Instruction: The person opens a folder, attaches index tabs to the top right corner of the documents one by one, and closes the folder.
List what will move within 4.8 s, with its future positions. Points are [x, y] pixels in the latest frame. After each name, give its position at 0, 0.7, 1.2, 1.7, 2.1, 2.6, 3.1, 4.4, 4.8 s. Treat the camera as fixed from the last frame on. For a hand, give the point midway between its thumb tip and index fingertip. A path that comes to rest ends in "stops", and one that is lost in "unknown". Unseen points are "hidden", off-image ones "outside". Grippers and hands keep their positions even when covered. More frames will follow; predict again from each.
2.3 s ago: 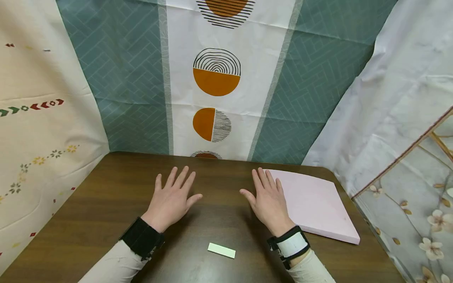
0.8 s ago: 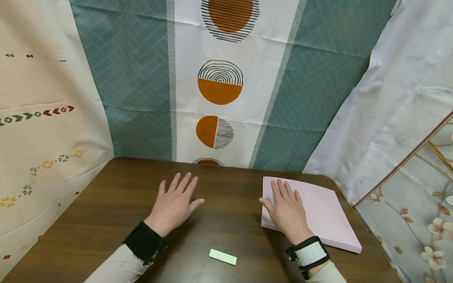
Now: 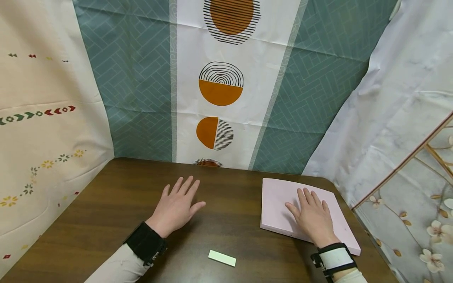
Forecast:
pink folder with documents: [306, 211] [306, 211] [306, 211] [306, 211] [294, 208] [280, 208] [268, 207] [242, 208] [238, 208]
left hand: [198, 193] [213, 200] [222, 204] [230, 209] [233, 212] [232, 211] [222, 206] [208, 205] [209, 207]
right hand: [291, 197] [316, 205] [325, 212] [323, 218] [316, 220] [300, 225] [289, 230] [253, 238] [245, 236]

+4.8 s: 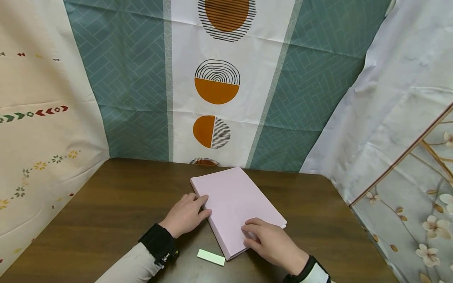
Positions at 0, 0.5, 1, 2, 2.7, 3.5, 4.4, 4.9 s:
pink folder with documents: [236, 207] [232, 207] [232, 207] [224, 201] [225, 201] [225, 201] [227, 197] [227, 197]
left hand: [206, 206] [209, 211] [210, 214] [196, 201] [208, 213] [214, 232] [220, 224] [217, 222]
right hand: [243, 235] [253, 216] [252, 222] [239, 229] [239, 228] [240, 228] [259, 201] [260, 200]

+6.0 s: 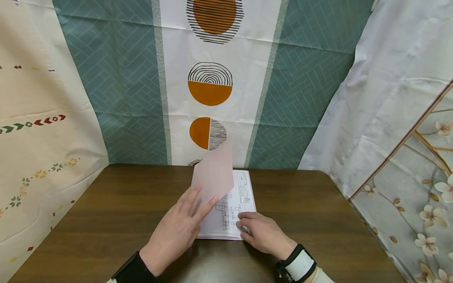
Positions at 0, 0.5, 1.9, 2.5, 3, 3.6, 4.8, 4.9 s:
pink folder with documents: [220, 197] [215, 198] [192, 196] [185, 198] [184, 200] stops
left hand: [204, 213] [189, 205] [189, 214] [187, 218] [184, 220] [184, 221] [181, 238] [181, 243]

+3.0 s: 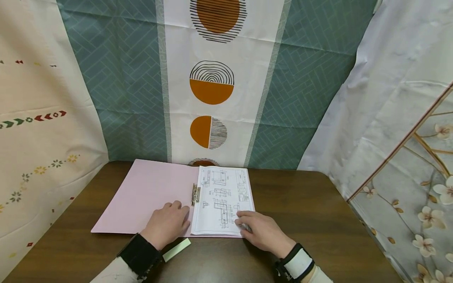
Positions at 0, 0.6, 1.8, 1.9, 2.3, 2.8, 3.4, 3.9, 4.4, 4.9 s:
light green index tab pad: [176, 249] [176, 249] [176, 249] [176, 249] [176, 249] [181, 246] [181, 249] [192, 236] [210, 210] [217, 207]
left hand: [184, 219] [184, 219] [180, 236] [181, 241] [178, 253] [175, 253] [174, 253] [183, 240] [202, 214] [210, 210]
right hand: [236, 229] [236, 230] [235, 229] [235, 229] [236, 229] [236, 229] [236, 229] [236, 230] [236, 229] [231, 213]

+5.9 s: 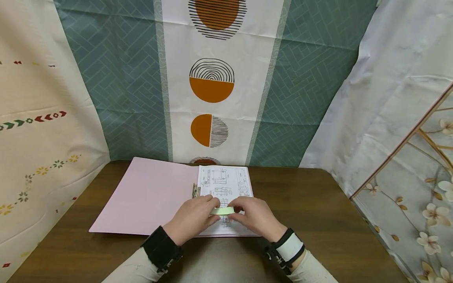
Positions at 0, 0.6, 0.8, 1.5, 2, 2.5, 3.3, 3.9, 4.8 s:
light green index tab pad: [222, 211] [222, 208] [222, 208] [220, 210] [220, 211] [220, 211] [220, 212] [218, 209] [220, 246]
single light green index tab: hidden hidden hidden hidden hidden hidden [223, 209] [227, 200] [229, 195]
left hand: [216, 215] [216, 212] [216, 213] [217, 214] [218, 215] [216, 215] [215, 214] [212, 213] [213, 247]
right hand: [226, 215] [226, 210] [226, 209] [226, 212] [228, 212] [227, 212] [226, 211] [233, 201] [235, 199]

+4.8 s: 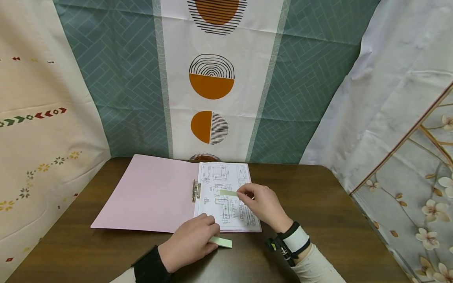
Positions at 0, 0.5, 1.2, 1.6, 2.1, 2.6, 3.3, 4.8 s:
single light green index tab: [229, 193] [231, 194] [233, 193] [237, 190] [241, 181] [246, 172] stops
left hand: [214, 244] [213, 248] [207, 203] [205, 205] stops
right hand: [235, 196] [237, 194] [239, 194] [241, 189] [244, 180] [248, 171] stops

